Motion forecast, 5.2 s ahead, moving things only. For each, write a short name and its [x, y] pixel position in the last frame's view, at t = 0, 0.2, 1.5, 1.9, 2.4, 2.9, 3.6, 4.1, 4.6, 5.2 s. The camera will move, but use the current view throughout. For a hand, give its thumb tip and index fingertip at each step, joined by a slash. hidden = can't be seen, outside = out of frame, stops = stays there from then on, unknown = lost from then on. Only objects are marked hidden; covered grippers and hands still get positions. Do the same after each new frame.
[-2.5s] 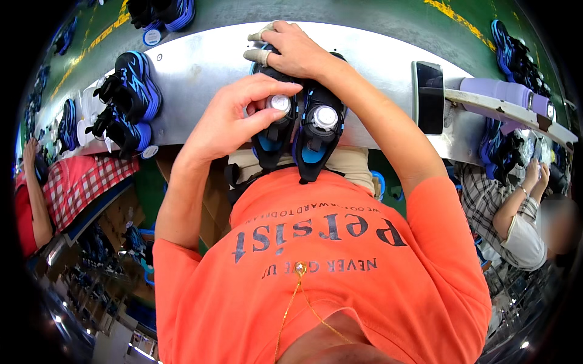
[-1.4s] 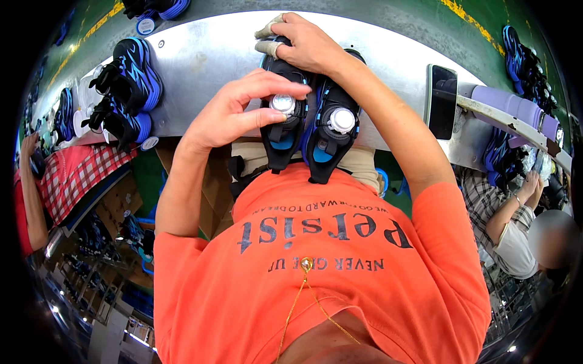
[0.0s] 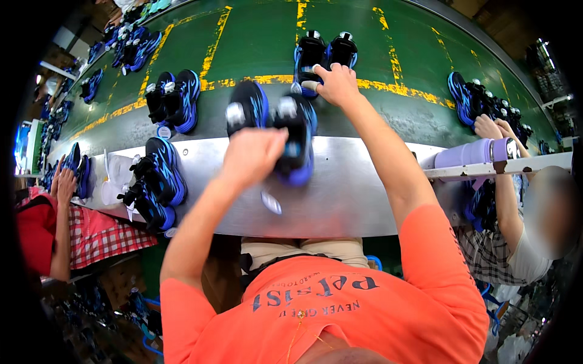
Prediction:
black and blue sneaker with dial: [246, 114] [224, 74] [205, 123] stops
black and blue sneaker with dial: [293, 136] [244, 127] stops
black and blue sneaker with dial: [310, 62] [312, 67] [277, 170] [277, 170] [277, 170] [273, 178] [293, 190] [284, 194] stops
black and blue sneaker with dial: [342, 56] [341, 68] [323, 204] [328, 199] [329, 200] [326, 213] [326, 213] [326, 213] [326, 213] [324, 207]
left hand: [285, 138]/[277, 146] [248, 95]/[245, 91] [305, 196]/[299, 199] [318, 221]/[313, 227] [321, 222]/[320, 225] [258, 178]/[255, 166] [295, 211]/[289, 216] [282, 209]/[288, 213] [278, 209]/[283, 213] [283, 194]/[291, 178]
right hand: [304, 86]/[313, 71] [311, 82]/[320, 76] [334, 211]/[324, 195] [336, 209]/[332, 189] [330, 216]/[328, 195] [303, 164]/[265, 145] [306, 196]/[285, 179] [293, 202]/[283, 186] [285, 198]/[278, 177] [331, 213]/[328, 193]

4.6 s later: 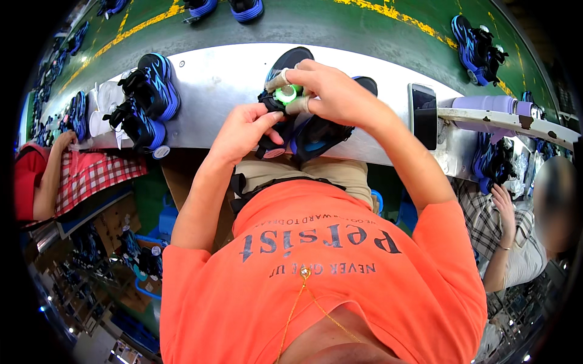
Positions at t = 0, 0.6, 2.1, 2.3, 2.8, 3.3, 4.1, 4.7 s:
black and blue sneaker with dial: [283, 98] [282, 99] [295, 96] [285, 106] [284, 119] [284, 118] [283, 118] [242, 4]
left hand: [275, 114]/[281, 121] [283, 94]/[294, 78] [299, 113]/[296, 108] [294, 103]/[303, 89] [291, 117]/[297, 90] [285, 123]/[298, 96] [291, 125]/[286, 103] [288, 188]/[302, 154]
right hand: [285, 100]/[279, 77] [335, 123]/[334, 101] [354, 82]/[350, 69] [283, 56]/[283, 44] [273, 63]/[268, 54] [273, 65]/[269, 57] [275, 65]/[271, 56] [351, 134]/[337, 106]

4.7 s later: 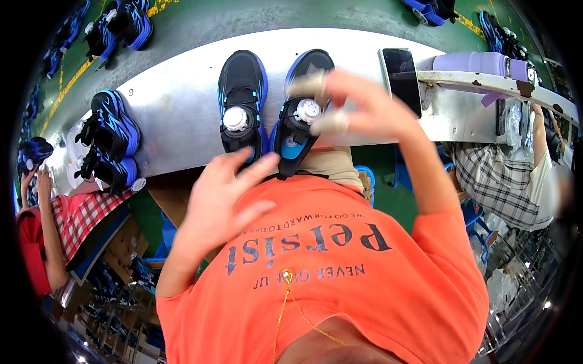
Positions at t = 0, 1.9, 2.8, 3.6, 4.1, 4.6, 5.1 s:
black and blue sneaker with dial: [109, 170] [109, 170] [109, 170] [239, 90] [253, 104] [252, 97] [253, 109]
black and blue sneaker with dial: [111, 126] [315, 100] [311, 94] [307, 111] stops
left hand: [263, 197]/[268, 160] [291, 110]/[290, 95] [311, 118]/[308, 128] [222, 88]/[218, 81] [242, 99]/[245, 105] [244, 117]/[249, 123] [252, 139]/[251, 144]
right hand: [319, 125]/[298, 95] [340, 107]/[322, 70] [325, 105]/[316, 79] [263, 82]/[236, 49] [274, 95]/[248, 79] [255, 99]/[253, 82] [284, 103]/[267, 75]

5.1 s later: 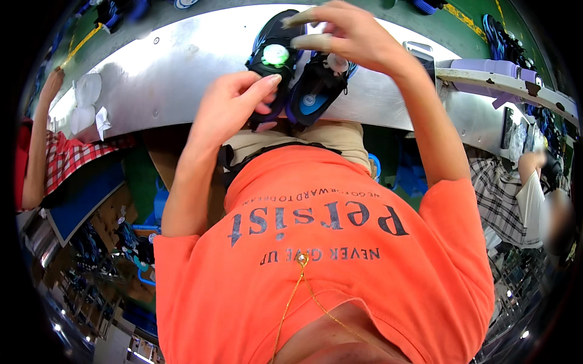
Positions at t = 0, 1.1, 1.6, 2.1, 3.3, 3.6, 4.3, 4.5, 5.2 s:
black and blue sneaker with dial: [272, 66] [266, 59] [266, 59] [266, 59] [266, 59] [266, 59] [272, 79] [273, 78] [274, 71]
black and blue sneaker with dial: [320, 86] [316, 77] [318, 72] [320, 64] [319, 61] [321, 58] [319, 65] stops
left hand: [271, 78]/[268, 88] [314, 92]/[327, 99] [315, 85]/[329, 93] [316, 75]/[327, 84] [315, 76]/[325, 85] [316, 78]/[325, 86] [282, 63]/[294, 42] [280, 66]/[289, 37] [280, 69]/[285, 44]
right hand: [308, 49]/[297, 25] [328, 79]/[322, 58] [331, 73]/[319, 48] [328, 63]/[321, 40] [321, 71]/[314, 47] [327, 68]/[313, 42] [256, 17]/[254, 10] stops

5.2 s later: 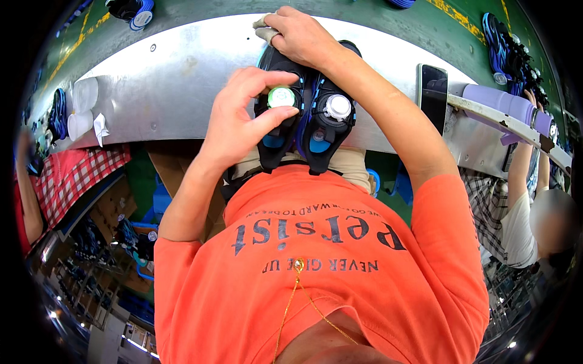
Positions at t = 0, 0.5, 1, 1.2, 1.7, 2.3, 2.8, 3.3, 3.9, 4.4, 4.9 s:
black and blue sneaker with dial: [279, 106] [282, 99] [283, 93] [286, 91] [289, 91] [293, 85] outside outside stops
black and blue sneaker with dial: [329, 113] [329, 113] [329, 113] [329, 113] [329, 113] [346, 102] outside stops
black and blue sneaker with dial: hidden hidden hidden hidden outside outside outside [343, 28] [317, 86] [270, 70] [258, 68]
black and blue sneaker with dial: [401, 3] [401, 3] [401, 3] [401, 3] [401, 3] [401, 3] outside [383, 44] [365, 80] [321, 120] [327, 117]
left hand: [286, 115]/[292, 83] [246, 120]/[261, 117] [270, 108]/[287, 112] [272, 109]/[288, 113] [277, 107]/[292, 111] [331, 156]/[327, 140] outside outside/[363, 361] [264, 221]/[260, 176] [225, 66]/[227, 51] [305, 90]/[301, 81]
right hand: [261, 34]/[260, 26] [272, 41]/[270, 25] [295, 104]/[284, 82] [293, 103]/[283, 87] [316, 106]/[280, 84] [341, 44]/[324, 17] outside [360, 38]/[370, 23] [325, 131]/[333, 104] [361, 109]/[358, 72] [343, 112]/[326, 83]

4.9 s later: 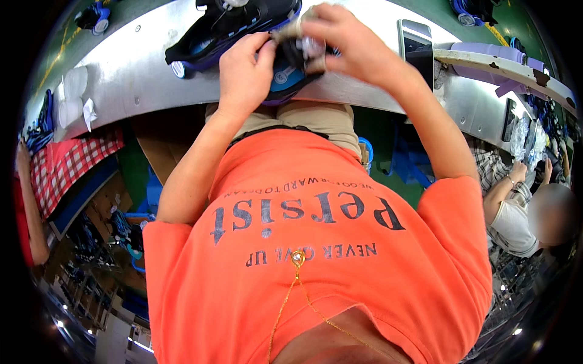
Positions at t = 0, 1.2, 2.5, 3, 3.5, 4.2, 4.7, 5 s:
black and blue sneaker with dial: [232, 29] [232, 29] [232, 29] [232, 29] [224, 45] [234, 53] [239, 50] [239, 50]
black and blue sneaker with dial: [296, 64] [293, 61] [287, 61] [287, 65] [287, 85] [287, 85] [287, 85] [297, 70]
left hand: [273, 44]/[271, 38] [286, 79]/[296, 86] unknown
right hand: [314, 59]/[290, 30] [304, 63]/[297, 38] [309, 14]/[290, 3] [302, 19]/[280, 9] [256, 43]/[216, 11] [251, 53]/[232, 38] [243, 41]/[243, 24] [312, 75]/[296, 52]

